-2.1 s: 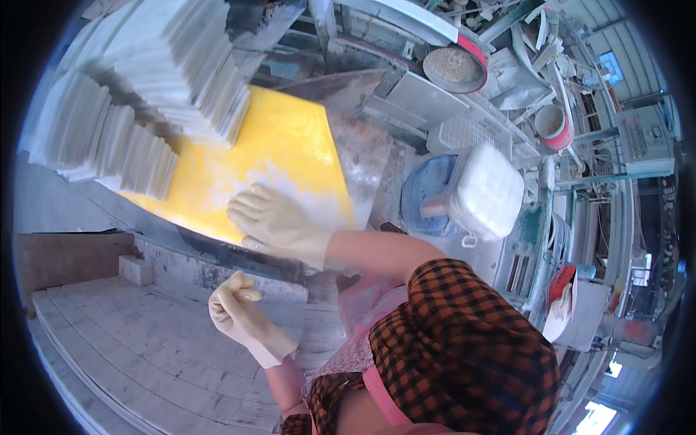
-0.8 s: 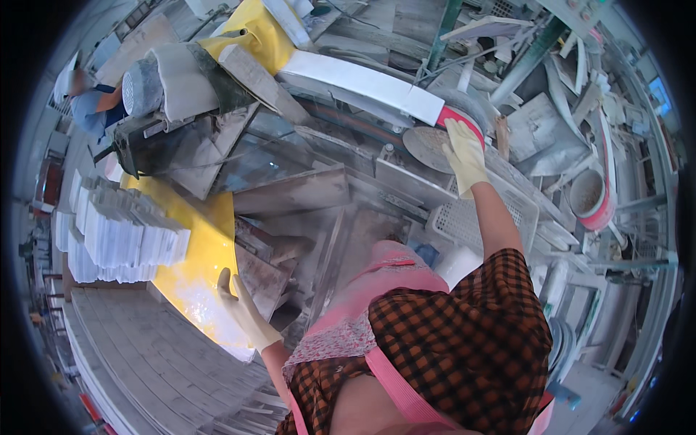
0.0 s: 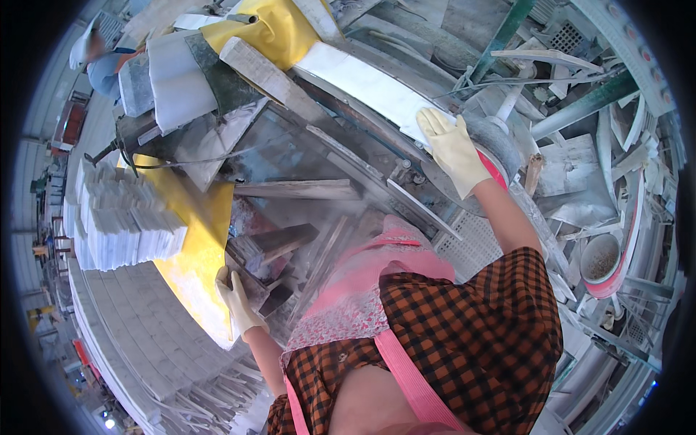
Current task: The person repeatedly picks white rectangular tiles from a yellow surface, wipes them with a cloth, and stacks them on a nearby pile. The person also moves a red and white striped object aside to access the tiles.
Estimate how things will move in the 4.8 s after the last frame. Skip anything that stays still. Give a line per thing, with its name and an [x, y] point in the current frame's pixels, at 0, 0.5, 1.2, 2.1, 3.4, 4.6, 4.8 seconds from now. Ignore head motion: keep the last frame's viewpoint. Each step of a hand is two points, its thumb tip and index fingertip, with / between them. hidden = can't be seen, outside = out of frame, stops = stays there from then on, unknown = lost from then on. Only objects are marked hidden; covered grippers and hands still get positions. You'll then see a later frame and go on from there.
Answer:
white square tile: [426, 125] [429, 118] [195, 296] hidden hidden hidden hidden
white square tile: hidden hidden [323, 151] [401, 109] [241, 209] hidden hidden
left hand: [232, 271]/[224, 267] [240, 265]/[235, 265] [203, 300]/[206, 293] [200, 304]/[193, 304] [199, 299]/[207, 300] [204, 300]/[197, 302] [206, 304]/[197, 307]
right hand: [434, 143]/[422, 113] [430, 125]/[420, 101] [212, 301]/[211, 298] [419, 130]/[406, 100] [264, 157]/[269, 157] [321, 76]/[333, 62] [308, 73]/[325, 51]

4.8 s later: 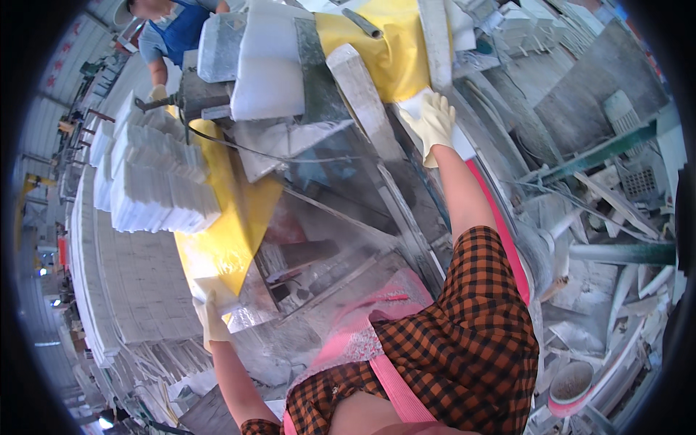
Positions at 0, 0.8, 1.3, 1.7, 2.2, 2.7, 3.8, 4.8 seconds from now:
white square tile: [459, 145] [482, 198] [483, 205] [486, 211] [249, 257] [223, 293] hidden hidden
white square tile: [418, 108] [457, 167] [465, 190] [465, 190] [465, 190] [465, 190] [465, 190] [473, 196]
left hand: [210, 289]/[199, 285] [208, 283]/[201, 277] [205, 278]/[201, 273] [205, 278]/[203, 275] [206, 276]/[208, 269] [220, 288]/[213, 273] [214, 283]/[209, 277] [198, 281]/[202, 276]
right hand: [403, 112]/[428, 96] [454, 167]/[461, 145] [482, 225]/[482, 191] [479, 218]/[489, 190] [245, 257]/[239, 246] [212, 293]/[207, 277] [235, 294]/[211, 277] [487, 212]/[485, 180]

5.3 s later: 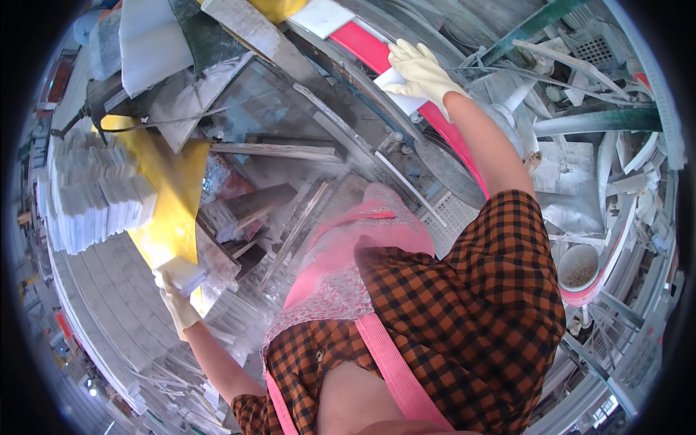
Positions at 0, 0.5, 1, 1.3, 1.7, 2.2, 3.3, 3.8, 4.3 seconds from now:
stack of white tiles: [182, 274] [183, 273] [183, 273] [182, 272] [183, 271] [185, 271] [185, 271] [181, 275] [191, 262]
white square tile: [402, 89] [408, 91] [415, 91] [417, 93] [423, 92] [397, 71] [187, 199] [184, 243] [187, 266]
left hand: [162, 271]/[166, 264] [161, 268]/[165, 262] [163, 268]/[167, 263] [163, 267]/[167, 262] [164, 267]/[167, 264] [166, 269]/[170, 264] [171, 266]/[174, 268] [164, 270]/[170, 267] [183, 268]/[174, 258]
right hand: [390, 89]/[392, 58] [402, 78]/[395, 64] [433, 88]/[441, 90] [435, 109]/[424, 132] [428, 102]/[417, 115] [407, 86]/[400, 85] [213, 183]/[210, 195] [201, 224]/[203, 233] [185, 261]/[188, 257]

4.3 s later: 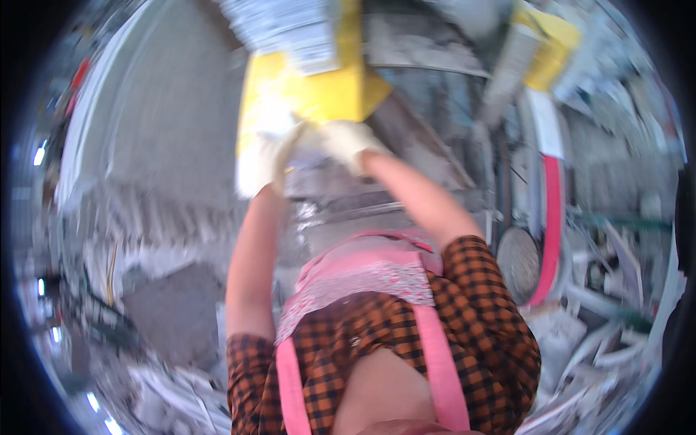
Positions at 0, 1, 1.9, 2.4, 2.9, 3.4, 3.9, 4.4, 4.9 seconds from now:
white square tile: [550, 141] [551, 150] [553, 157] [555, 170] [559, 167] [554, 145] [553, 126] [328, 121] hidden
left hand: [286, 139]/[280, 124] [299, 124]/[268, 120] [305, 125]/[269, 121] [297, 123]/[266, 120] [301, 121]/[270, 119] [303, 122]/[271, 120] [305, 127]/[280, 122] [305, 126]/[275, 121] [301, 126]/[273, 121]
right hand: [311, 136]/[309, 137] [541, 160]/[547, 140] [520, 102]/[529, 94] [545, 151]/[550, 134] [544, 184]/[550, 163] [537, 164]/[546, 137] [544, 133]/[549, 124] [312, 127]/[315, 113] [425, 106]/[426, 98]

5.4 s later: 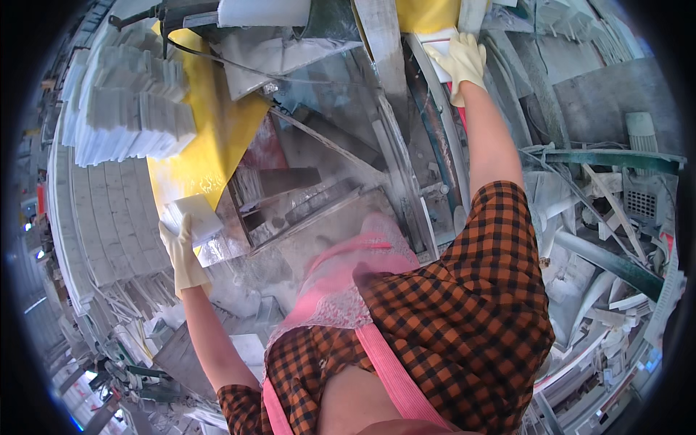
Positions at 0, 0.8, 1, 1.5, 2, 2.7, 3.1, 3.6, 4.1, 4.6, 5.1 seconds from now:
stack of white tiles: [194, 220] [194, 218] [195, 219] [196, 219] [195, 220] [194, 218] [194, 217] [196, 221] [203, 266] stops
white square tile: [444, 61] [455, 94] [467, 121] [471, 128] [474, 131] [481, 141] [478, 141] [412, 95] [162, 260] [219, 396] [252, 427]
left hand: [186, 213]/[164, 217] [184, 208]/[163, 212] [182, 209]/[166, 209] [181, 206]/[167, 205] [182, 206]/[167, 207] [181, 205]/[169, 202] [184, 201]/[169, 198] [190, 205]/[176, 199] [179, 269]/[175, 248] [213, 385]/[215, 373] [244, 422]/[246, 416]
right hand: [427, 51]/[452, 40] [442, 83]/[446, 66] [463, 138]/[461, 89] [490, 149]/[466, 96] [494, 155]/[472, 99] [480, 160]/[481, 153] [476, 172]/[490, 138] [426, 119]/[430, 89] [195, 224]/[158, 228] [187, 228]/[155, 233] [202, 168]/[182, 162]

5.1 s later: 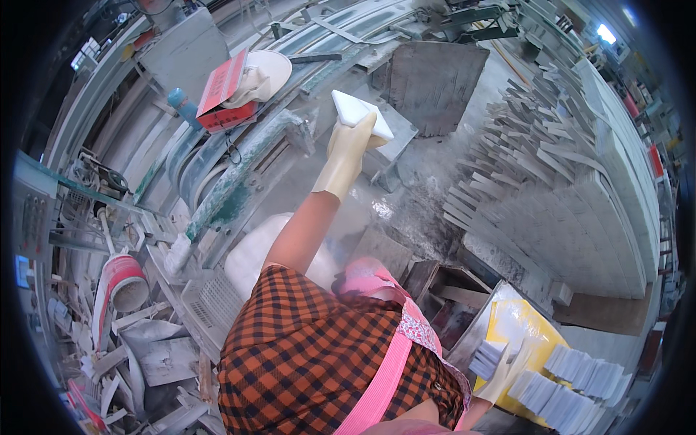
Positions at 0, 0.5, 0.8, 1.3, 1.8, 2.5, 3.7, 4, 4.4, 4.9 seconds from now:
stack of white tiles: [488, 360] [488, 360] [488, 360] [488, 360] [509, 325] [508, 327] [518, 307] [522, 309] [518, 312] [526, 306]
white square tile: [361, 114] [388, 117] [505, 227] [492, 373] [503, 342] hidden hidden hidden hidden hidden
left hand: [374, 110]/[371, 109] [400, 125]/[397, 130] [501, 234]/[503, 230] [470, 362]/[497, 362] [511, 322]/[519, 303] [497, 335]/[511, 304] [517, 289]/[519, 274] [508, 306]/[542, 287] [499, 311]/[519, 299] [500, 313]/[521, 300]
right hand: [511, 344]/[528, 337] [512, 350]/[526, 344] [523, 337]/[527, 327] [491, 377]/[491, 375] [509, 345]/[496, 341] [490, 311]/[496, 325] [527, 320]/[524, 306] [526, 317]/[524, 305] [524, 318]/[522, 306] [492, 358]/[496, 359]

